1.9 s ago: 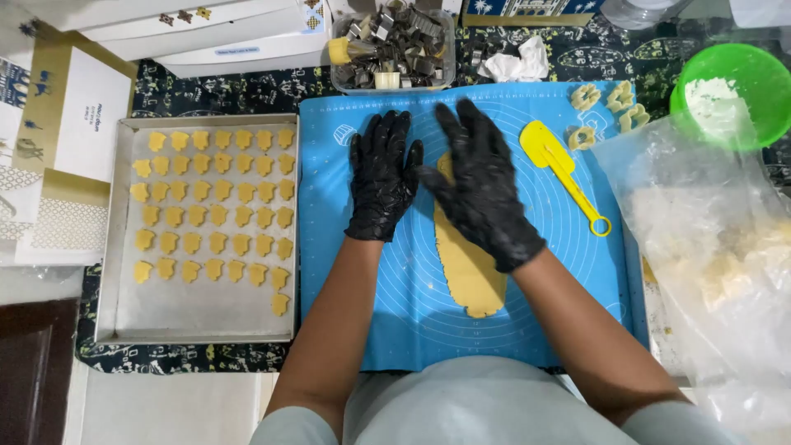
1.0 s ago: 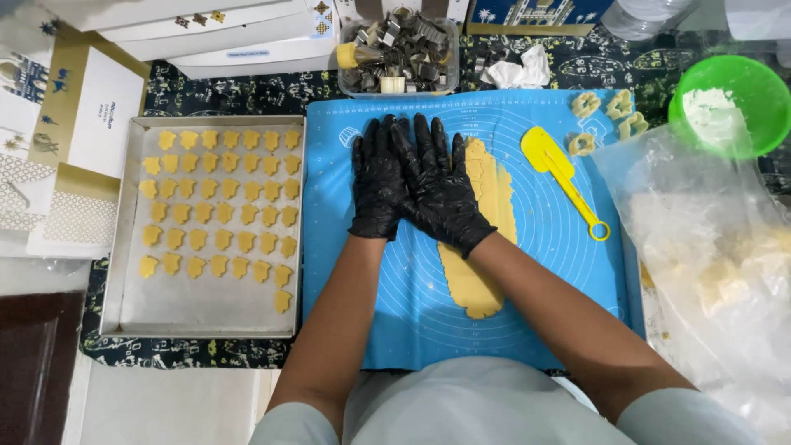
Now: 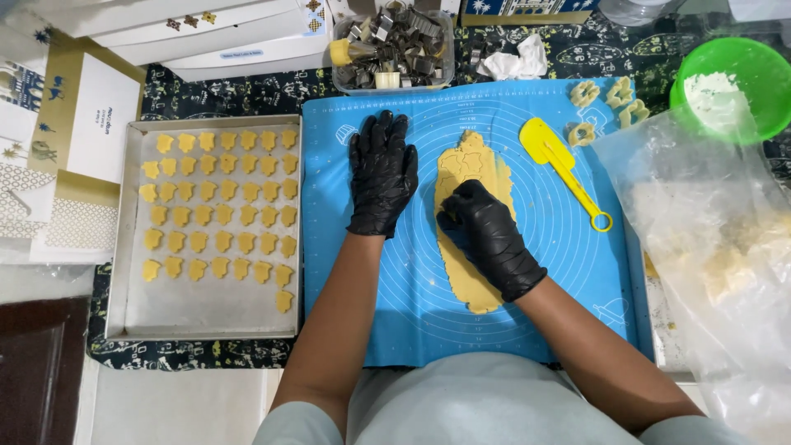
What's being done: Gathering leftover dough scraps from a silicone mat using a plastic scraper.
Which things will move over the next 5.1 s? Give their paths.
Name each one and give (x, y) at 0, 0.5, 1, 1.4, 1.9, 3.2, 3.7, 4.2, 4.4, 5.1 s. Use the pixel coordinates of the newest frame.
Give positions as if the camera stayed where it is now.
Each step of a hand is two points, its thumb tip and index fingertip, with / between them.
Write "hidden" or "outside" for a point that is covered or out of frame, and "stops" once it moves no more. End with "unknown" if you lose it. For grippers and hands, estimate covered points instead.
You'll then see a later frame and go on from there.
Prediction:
small pale flower-shaped cookie cutter: hidden (468, 207) (476, 205) (472, 208) hidden (477, 214) (482, 213) (499, 185) (496, 189) hidden
right hand: (439, 214)/(446, 206) (445, 204)/(452, 200) (461, 213)/(469, 192) (465, 189)/(475, 148) (398, 184)/(412, 123) (460, 216)/(466, 203) (462, 211)/(468, 202) (488, 200)/(495, 171) (483, 204)/(491, 176) (428, 150)/(452, 89)

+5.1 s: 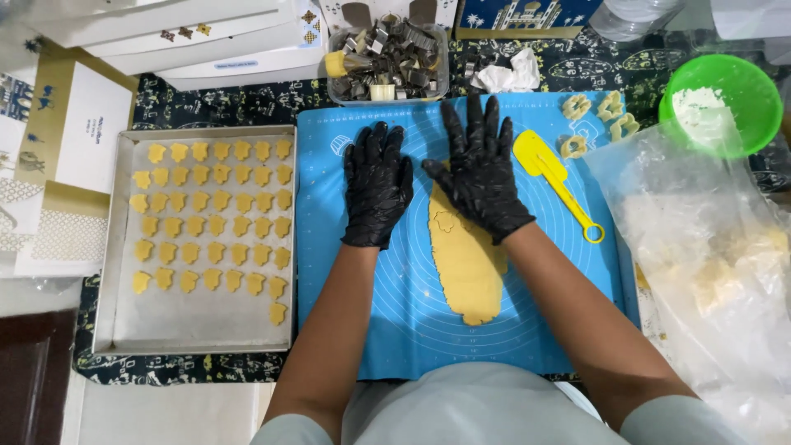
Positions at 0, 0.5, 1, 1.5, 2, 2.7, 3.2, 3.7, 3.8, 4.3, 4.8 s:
small pale flower-shaped cookie cutter: hidden hidden (490, 203) (493, 211) (449, 244) hidden hidden hidden (459, 252) stops
right hand: (424, 162)/(447, 102) (413, 171)/(433, 114) (473, 220)/(487, 185) (479, 209)/(486, 202) (436, 253)/(438, 223) (403, 209)/(417, 149) (359, 224)/(376, 159) (390, 195)/(400, 145) (416, 188)/(417, 154) (430, 252)/(441, 234) (435, 252)/(442, 242)

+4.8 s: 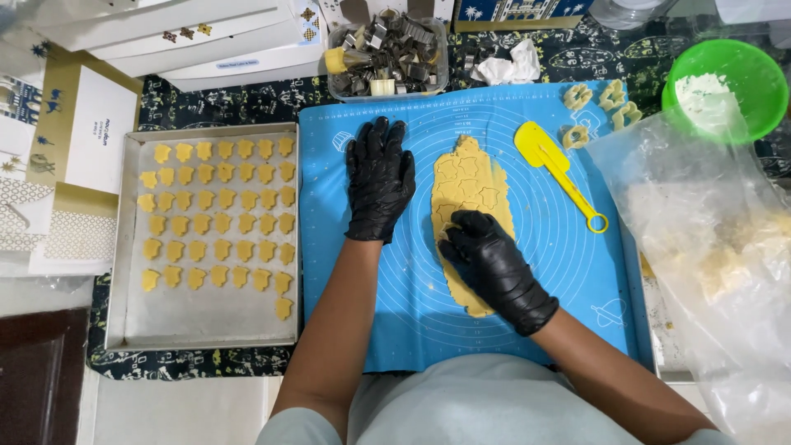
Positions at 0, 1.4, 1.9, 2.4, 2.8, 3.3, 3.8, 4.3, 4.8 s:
small pale flower-shaped cookie cutter: (456, 238) (456, 238) hidden hidden hidden (472, 237) (474, 232) (517, 203) (496, 220)
right hand: (437, 245)/(444, 235) (497, 177)/(497, 146) (391, 211)/(402, 151) (420, 176)/(412, 141) (460, 256)/(467, 223) (462, 246)/(465, 231) (463, 244)/(467, 233) (501, 215)/(514, 189) (483, 233)/(488, 205)

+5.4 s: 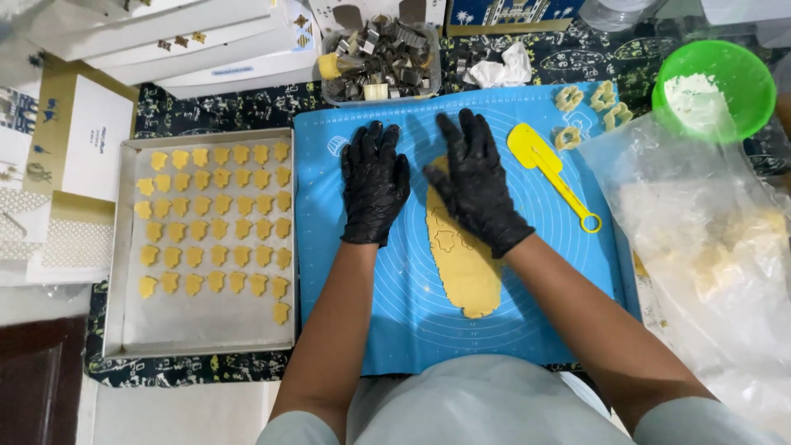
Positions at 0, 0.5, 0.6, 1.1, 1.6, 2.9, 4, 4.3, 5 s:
small pale flower-shaped cookie cutter: hidden hidden hidden (488, 224) (491, 228) (451, 266) hidden hidden (452, 264)
right hand: (424, 167)/(441, 114) (404, 177)/(437, 116) (412, 174)/(437, 116) (456, 150)/(462, 114) (476, 237)/(486, 220) (446, 280)/(441, 248) (373, 260)/(376, 198) (370, 257)/(379, 186) (445, 280)/(442, 246)

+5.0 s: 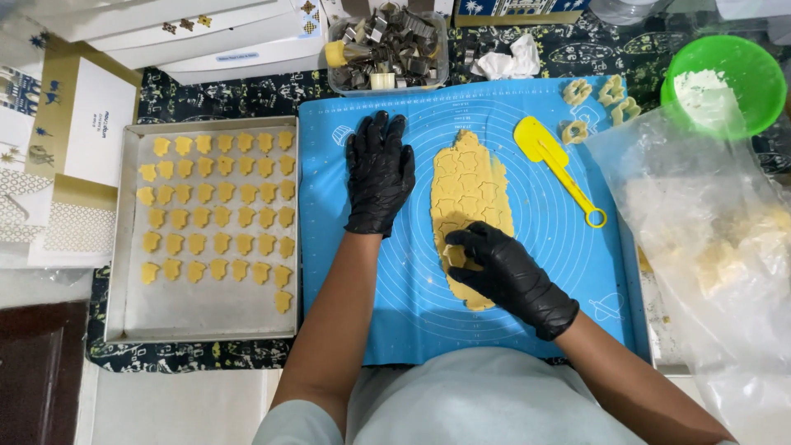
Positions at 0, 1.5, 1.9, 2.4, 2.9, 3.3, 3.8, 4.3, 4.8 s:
small pale flower-shaped cookie cutter: (455, 256) (479, 255) (479, 255) (478, 255) (478, 255) (481, 249) (483, 255) (483, 256) (478, 279)
left hand: (407, 149)/(401, 118) (407, 149)/(402, 118) (406, 149)/(402, 119) (410, 155)/(401, 119) (409, 143)/(399, 117) (405, 138)/(391, 106) (343, 135)/(347, 117) (312, 112)/(339, 98) (344, 120)/(354, 112)
right hand: (447, 272)/(445, 237) (470, 276)/(470, 238) (460, 253)/(472, 186) (390, 249)/(397, 180) (442, 219)/(445, 173) (470, 265)/(466, 226) (471, 265)/(472, 229) (468, 267)/(476, 243) (468, 290)/(463, 259)

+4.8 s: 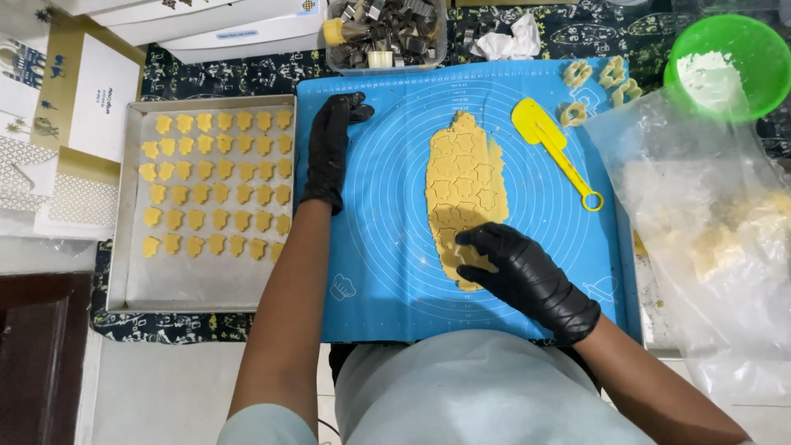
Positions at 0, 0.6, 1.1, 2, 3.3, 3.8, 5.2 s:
yellow plastic scraper: (551, 145) (551, 145) (551, 145) (551, 145) (576, 242) (557, 257) (530, 261)
small pale flower-shaped cookie cutter: (468, 256) (464, 260) (463, 259) (613, 72) (604, 97) stops
left hand: (341, 97)/(352, 91) (358, 96)/(360, 96) (360, 103)/(362, 96) (360, 106)/(367, 103) (447, 212)/(443, 158) (461, 307)/(430, 197) (460, 312)/(433, 196)
right hand: (460, 269)/(456, 238) (456, 276)/(453, 252) (464, 273)/(461, 256) (599, 98)/(612, 54) (584, 243)/(566, 216) (554, 256)/(549, 237) (529, 256)/(528, 242)

